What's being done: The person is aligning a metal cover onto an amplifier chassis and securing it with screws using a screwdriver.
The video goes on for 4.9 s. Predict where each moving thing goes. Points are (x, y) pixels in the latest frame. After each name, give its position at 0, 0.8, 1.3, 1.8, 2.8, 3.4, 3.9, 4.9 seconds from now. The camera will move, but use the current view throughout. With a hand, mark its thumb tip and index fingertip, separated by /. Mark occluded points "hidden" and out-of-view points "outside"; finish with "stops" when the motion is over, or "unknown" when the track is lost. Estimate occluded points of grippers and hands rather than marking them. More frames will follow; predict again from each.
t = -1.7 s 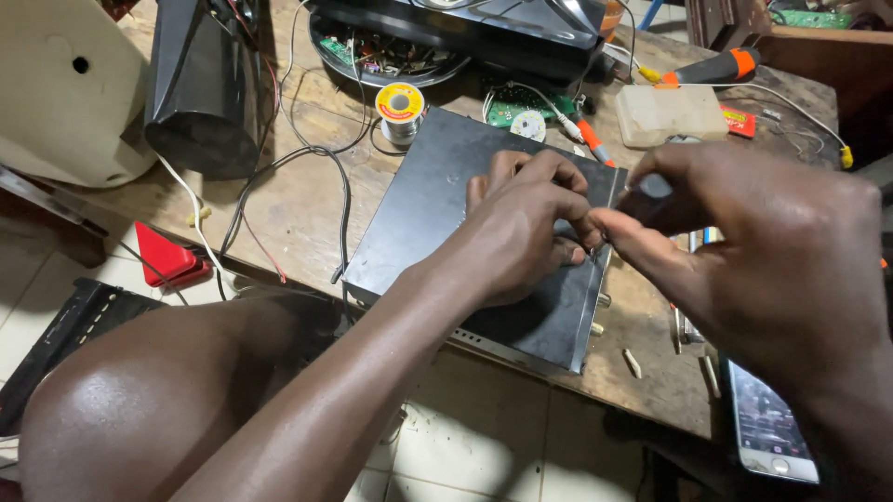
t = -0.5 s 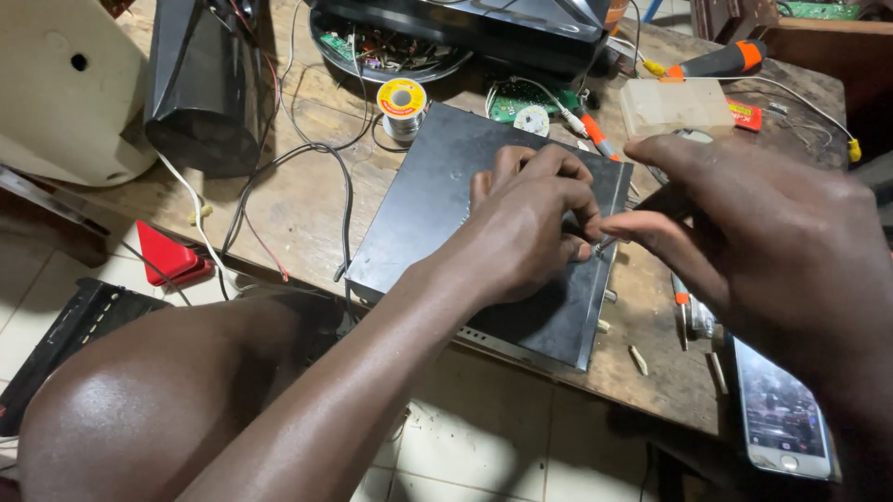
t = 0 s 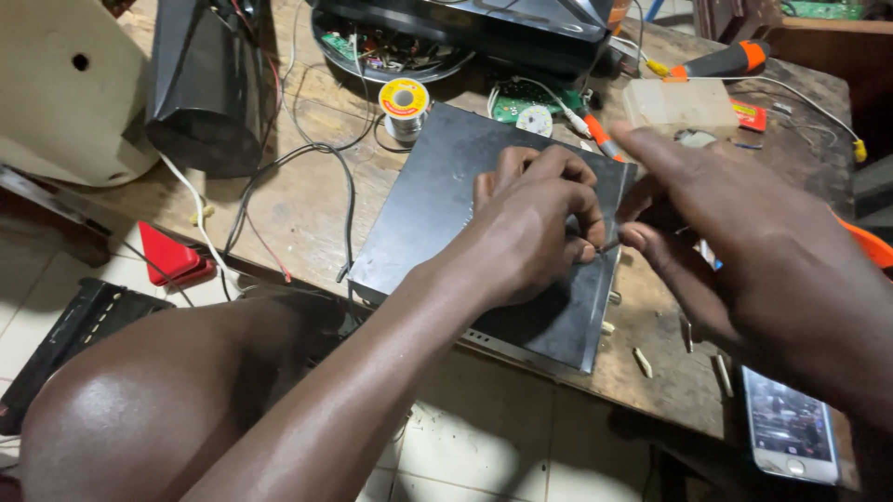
black-handled screwdriver: (650, 216) (656, 217) (660, 225) (682, 207) (684, 216) (679, 203) stops
left hand: (582, 259)/(583, 251) (585, 253)/(585, 239) (593, 255)/(592, 249) (594, 253)/(595, 242) (604, 254)/(600, 243) (600, 251)/(599, 234) (601, 253)/(602, 250) (598, 252)/(600, 240)
right hand: (640, 242)/(618, 130) (609, 241)/(619, 153) (667, 242)/(637, 149) (625, 230)/(639, 139) (664, 238)/(635, 135) (620, 230)/(641, 161) (665, 225)/(629, 135) (633, 237)/(640, 164)

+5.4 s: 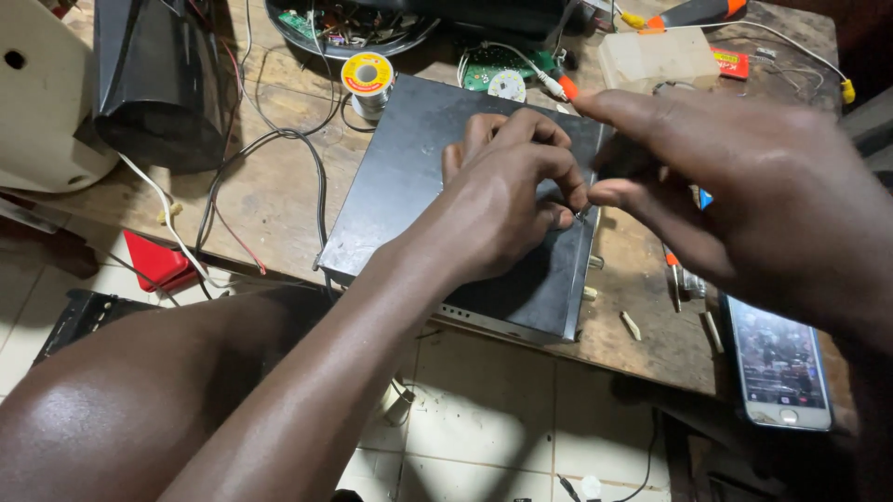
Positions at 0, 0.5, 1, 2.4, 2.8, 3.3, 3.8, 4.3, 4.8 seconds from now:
black-handled screwdriver: (621, 165) (634, 168) (632, 173) (634, 178) (634, 170) (627, 181) (622, 182) (651, 163) (691, 149)
left hand: (561, 221)/(567, 217) (565, 221)/(563, 206) (570, 227)/(570, 209) (565, 226)/(571, 206) (567, 232)/(573, 220) (566, 230)/(559, 219) (565, 228)/(563, 221) (571, 230)/(563, 225) (573, 245)/(564, 164)
right hand: (608, 199)/(585, 104) (584, 189)/(604, 122) (605, 202)/(601, 125) (596, 208)/(626, 161) (608, 184)/(663, 186) (583, 205)/(625, 181) (604, 200)/(639, 183) (611, 182)/(657, 151) (648, 168)/(696, 141)

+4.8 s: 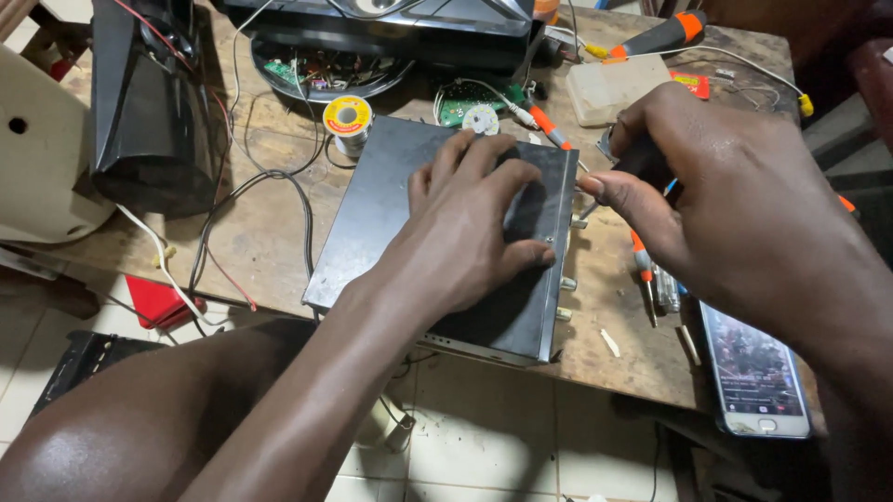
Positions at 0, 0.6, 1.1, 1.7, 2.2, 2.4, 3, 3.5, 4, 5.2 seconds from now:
black metal amplifier: (444, 240) (446, 240) (455, 235) (453, 234) (453, 232) (447, 232) (459, 236) (459, 230) (472, 203) (459, 194)
black-handled screwdriver: (631, 167) (659, 157) (663, 190) hidden hidden hidden (609, 192) stops
small silver screw: (550, 238) (550, 238) (550, 238) (549, 240) (551, 236) (546, 235) (555, 238) (566, 248) (588, 245) hidden
left hand: (542, 259)/(528, 183) (417, 195)/(376, 134) (412, 184)/(362, 148) (378, 168)/(367, 133) (381, 172)/(375, 125) (381, 167)/(367, 126) (396, 178)/(369, 217) (372, 150)/(400, 195) (350, 120)/(386, 144) (313, 248)/(318, 180)
right hand: (596, 186)/(637, 159) (626, 181)/(667, 146) (663, 190)/(668, 189) (590, 194)/(594, 151) (577, 199)/(573, 154) (578, 197)/(581, 150) (556, 269)/(583, 209) (566, 291)/(597, 214) (593, 288)/(596, 205) (581, 313)/(611, 207)

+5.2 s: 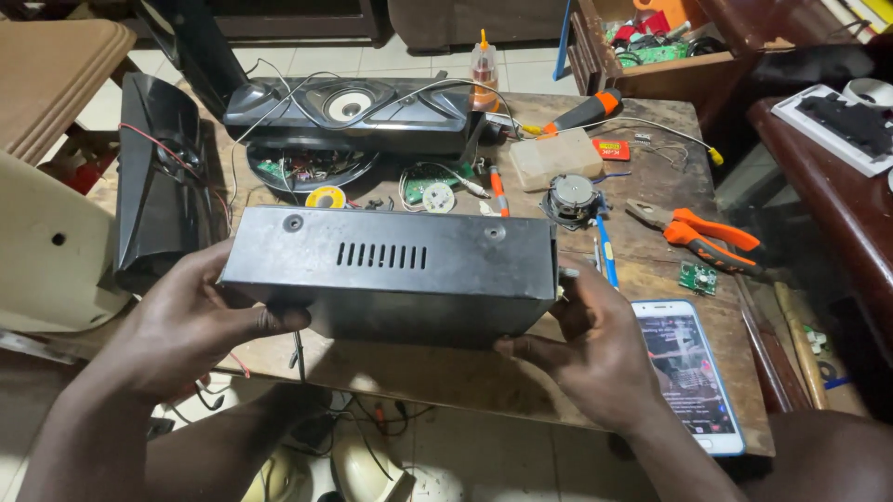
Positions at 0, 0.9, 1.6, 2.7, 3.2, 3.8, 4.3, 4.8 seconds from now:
black metal amplifier: (395, 272) (374, 260) (419, 279) (383, 308) (382, 317) (375, 327) (372, 339) (363, 332)
left hand: (286, 323)/(292, 268) (238, 227)/(268, 195) (453, 327)/(398, 225) (485, 348)/(447, 250) (510, 371)/(480, 241) (149, 253)/(262, 292) (109, 277)/(267, 307) (205, 275)/(253, 288)
right hand: (501, 357)/(514, 271) (489, 353)/(536, 226) (493, 351)/(532, 241) (518, 362)/(547, 271) (529, 364)/(546, 288) (503, 385)/(538, 271) (490, 405)/(533, 290) (473, 382)/(522, 282)

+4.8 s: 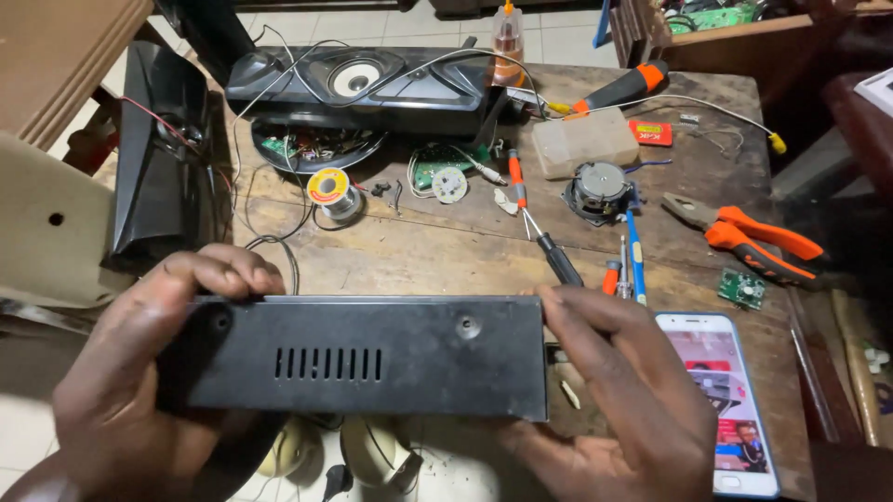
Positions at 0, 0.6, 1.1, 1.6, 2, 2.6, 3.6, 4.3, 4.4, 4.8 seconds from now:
black metal amplifier: (352, 356) (360, 355) (369, 379) (357, 396) (362, 393) (356, 402) (379, 364) (366, 365) (366, 363) (364, 378)
left hand: (173, 286)/(232, 298) (195, 293)/(230, 289) (230, 313)/(257, 289) (487, 459)/(425, 250) (465, 454)/(404, 255) (439, 457)/(444, 338) (465, 413)/(460, 398) (474, 376)/(457, 364) (472, 374)/(455, 370) (481, 381)/(466, 376)
right hand: (480, 414)/(544, 302) (485, 423)/(547, 298) (486, 469)/(536, 306) (510, 475)/(536, 329) (537, 460)/(547, 320) (614, 435)/(571, 330) (536, 409)/(534, 374) (531, 435)/(545, 423) (534, 428)/(533, 412) (567, 456)/(556, 417)

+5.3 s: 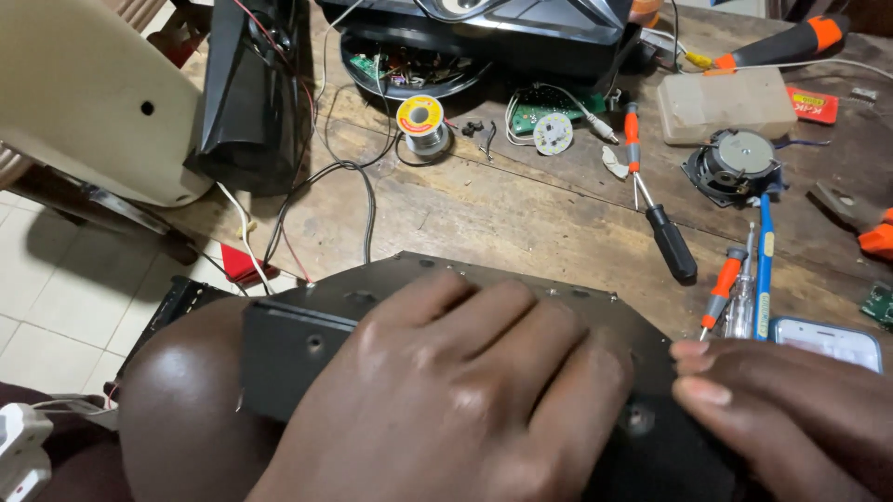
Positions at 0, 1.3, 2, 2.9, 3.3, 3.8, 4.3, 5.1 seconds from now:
black metal amplifier: (467, 370) (487, 392) (481, 395) (459, 407) (458, 408) (460, 389) (467, 373) (445, 394)
left hand: (574, 375)/(564, 378) (584, 432)/(592, 369) outside/(552, 377) outside/(601, 402) outside/(616, 392) (644, 477)/(598, 380) (606, 388)/(593, 380) outside/(583, 392)
right hand: (708, 411)/(683, 397) outside/(700, 337) outside/(716, 330) outside/(679, 373) (821, 323)/(806, 280) (801, 179)/(797, 154) (764, 196)/(768, 173) outside

